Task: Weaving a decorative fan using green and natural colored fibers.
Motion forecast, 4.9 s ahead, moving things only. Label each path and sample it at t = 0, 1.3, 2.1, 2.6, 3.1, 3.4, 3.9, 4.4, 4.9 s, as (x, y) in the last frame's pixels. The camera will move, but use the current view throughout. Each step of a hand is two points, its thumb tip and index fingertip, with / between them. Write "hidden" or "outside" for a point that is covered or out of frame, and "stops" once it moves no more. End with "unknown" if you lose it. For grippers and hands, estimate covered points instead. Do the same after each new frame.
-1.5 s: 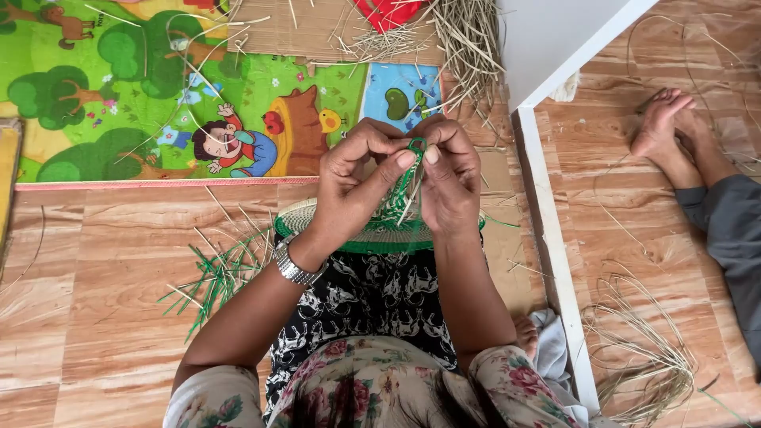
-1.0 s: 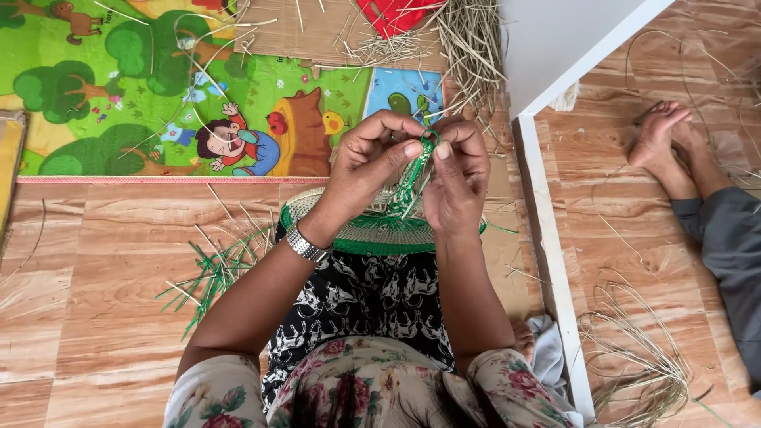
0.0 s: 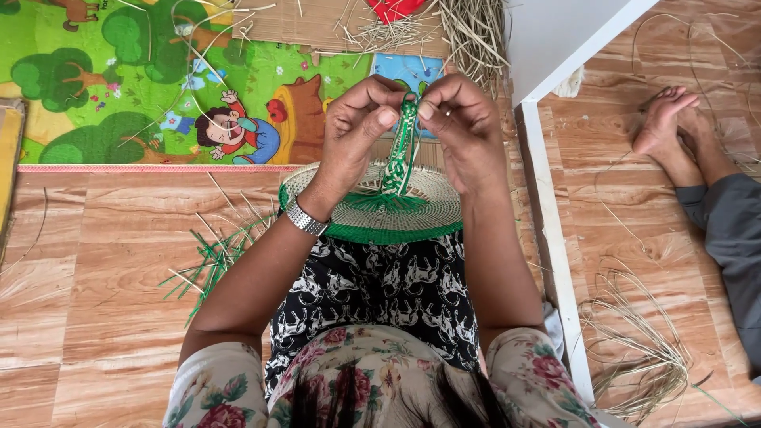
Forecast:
green and natural woven fan: (380, 200) (380, 204) (376, 242) (364, 248) (352, 247) (348, 252) (350, 252) (351, 252) (354, 248)
left hand: (395, 115)/(400, 109) (387, 87)/(395, 75) (402, 169)/(395, 149) (370, 169)/(365, 165) (340, 170)/(340, 164) (346, 173)/(347, 157) (356, 175)/(358, 160) (358, 171)/(350, 167) (359, 164)/(355, 161)
right hand: (418, 115)/(430, 108) (404, 88)/(415, 86) (405, 153)/(422, 153) (385, 177)/(390, 150) (366, 166)/(371, 146) (347, 187)/(367, 181) (352, 181)/(368, 180) (366, 166)/(366, 160) (369, 159)/(371, 160)

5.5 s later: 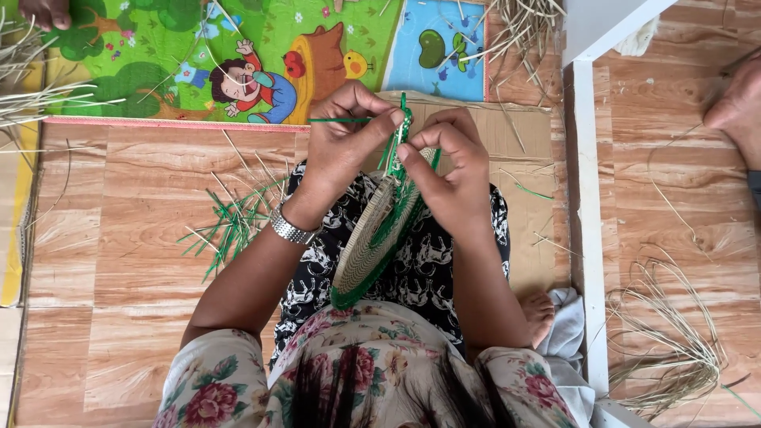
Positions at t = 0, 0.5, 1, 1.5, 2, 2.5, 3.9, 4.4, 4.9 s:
green and natural woven fan: (383, 219) (391, 210) (318, 237) (368, 243) (341, 209) (374, 226) (372, 222) (362, 229) (371, 232)
black awl: hidden hidden (415, 214) (448, 196) (485, 175) (440, 150) (521, 149) (464, 191) (445, 104)
left hand: (396, 117)/(387, 112) (373, 126)/(364, 124) (191, 185)/(208, 188) (379, 126)/(369, 126) (330, 65)/(322, 67) (398, 92)/(398, 95) (359, 97)/(357, 88) (365, 103)/(361, 97) (381, 114)/(382, 107)
right hand: (402, 146)/(412, 151) (454, 187)/(457, 190) (528, 233)/(534, 232) (485, 162)/(483, 152) (489, 191)/(488, 171) (407, 162)/(411, 151) (465, 166)/(461, 169) (433, 193)/(428, 194) (406, 123)/(405, 121)

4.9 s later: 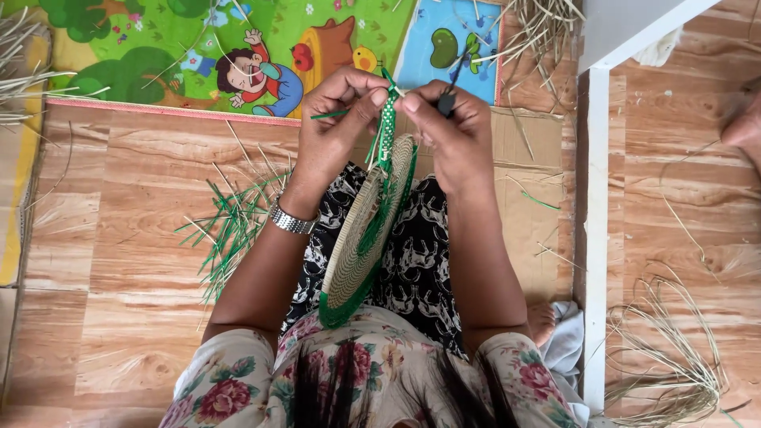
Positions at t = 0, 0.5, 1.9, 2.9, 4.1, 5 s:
green and natural woven fan: (369, 220) (370, 221) (360, 219) (333, 183) (395, 165) (470, 215)
black awl: (451, 90) (436, 100) hidden (482, 180) stops
yellow-handled knife: hidden hidden hidden (474, 187) (561, 188) (500, 162)
left hand: (383, 96)/(384, 90) (379, 93)/(385, 87) (360, 88)/(353, 86) outside outside (565, 71)/(557, 64)
right hand: (409, 107)/(408, 105) (402, 116)/(402, 124) (483, 179)/(486, 177) (457, 211)/(460, 189) (565, 182)/(556, 180) (483, 164)/(480, 155)

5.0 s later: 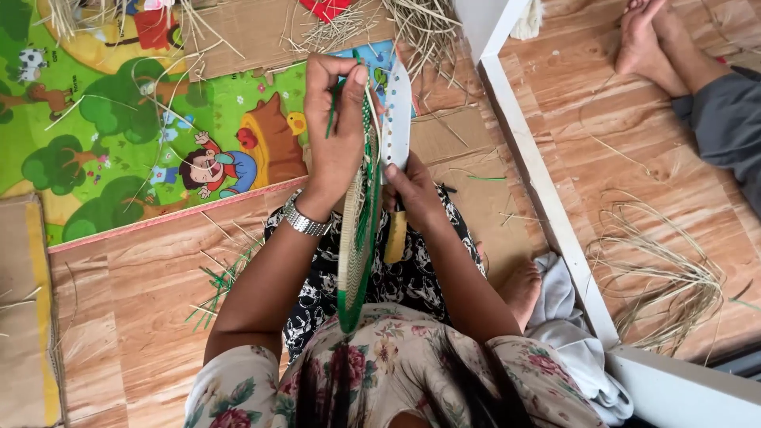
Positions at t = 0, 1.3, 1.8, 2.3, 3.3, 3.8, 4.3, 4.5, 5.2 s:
green and natural woven fan: (359, 208) (359, 217) (345, 232) (365, 214) (357, 230) (357, 234) (357, 232) (357, 230) (349, 221)
yellow-handled knife: (397, 160) (395, 213) (386, 206) (399, 177) (413, 187) (396, 208) (392, 217) (391, 218) (388, 212)
left hand: (365, 74)/(359, 72) (399, 84)/(397, 82) (425, 86)/(421, 88) (396, 102)/(396, 95) (378, 119)/(374, 117) (370, 122)/(367, 119) (369, 118)/(368, 116) (367, 117)/(366, 115) (350, 111)/(348, 108)
right hand: (387, 168)/(386, 163) (397, 180)/(390, 167) (377, 169)/(368, 169) (404, 159)/(396, 179) (411, 204)/(391, 191) (408, 182)/(390, 155) (408, 174)/(374, 187) (411, 178)/(375, 200) (391, 193)/(385, 217)

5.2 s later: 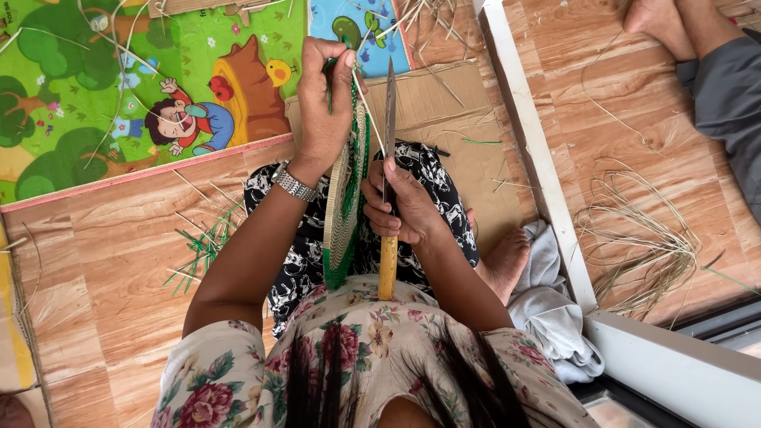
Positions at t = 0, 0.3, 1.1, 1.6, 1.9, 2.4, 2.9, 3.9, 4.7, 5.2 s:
green and natural woven fan: (346, 190) (341, 186) (338, 192) (323, 195) (307, 209) (308, 200) (304, 194) (286, 222) (279, 217) (283, 211)
black awl: (441, 151) (441, 151) (441, 151) (441, 151) (441, 151) (441, 151) (414, 138) (201, 153) (111, 131) (26, 107)
yellow-handled knife: (389, 181) (387, 179) (379, 143) (455, 80) (478, 147) (476, 177) (482, 202) stops
left hand: (351, 59)/(348, 55) (345, 58)/(340, 56) (347, 59)/(341, 59) (277, 78)/(271, 76) (196, 125)/(190, 132) (205, 114)/(198, 118) (220, 105)/(209, 107) (277, 134)/(274, 126) (270, 124)/(270, 120) (278, 110)/(276, 111)
right hand: (394, 159)/(386, 187) (387, 167)/(387, 189) (379, 142)/(387, 169) (452, 90)/(464, 94) (469, 150)/(478, 142) (455, 172)/(455, 167) (428, 157)/(435, 148) (302, 168)/(315, 170) (327, 193)/(332, 188) (364, 141)/(319, 88)

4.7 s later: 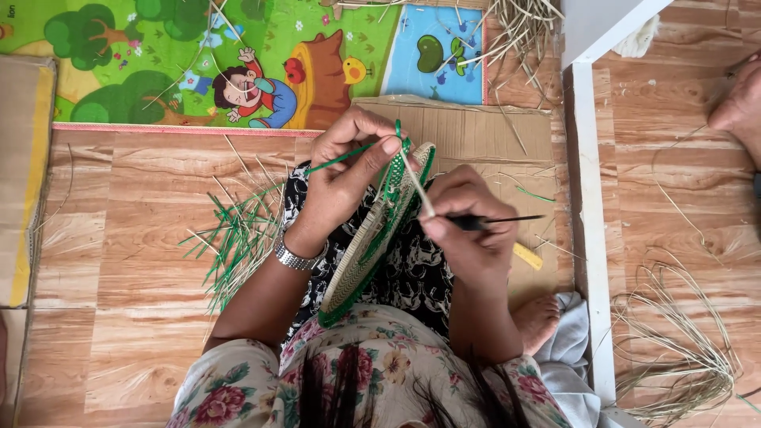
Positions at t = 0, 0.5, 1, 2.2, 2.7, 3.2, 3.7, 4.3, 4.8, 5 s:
green and natural woven fan: (376, 231) (377, 225) (376, 227) (388, 235) (352, 217) (332, 202) (347, 238) (353, 252) stops
black awl: (485, 221) (459, 195) (462, 177) (473, 207) (414, 242) (396, 259) (396, 240) (335, 301) (360, 278) (344, 285)
left hand: (399, 141)/(400, 138) (408, 129)/(405, 129) (406, 131)/(407, 129) (410, 182)/(408, 166) (292, 122)/(284, 114) (242, 92)/(236, 82) (321, 153)/(325, 141) (374, 169)/(372, 158) (372, 166)/(370, 157) (378, 173)/(375, 164)
right hand: (430, 223)/(432, 218) (500, 195)/(468, 128) (439, 183)/(423, 178) (418, 193)/(420, 199) (386, 249)/(386, 251) (400, 235)/(399, 226) (415, 181)/(416, 163) (367, 206)/(369, 215) (383, 196)/(379, 200) (387, 195)/(388, 206)

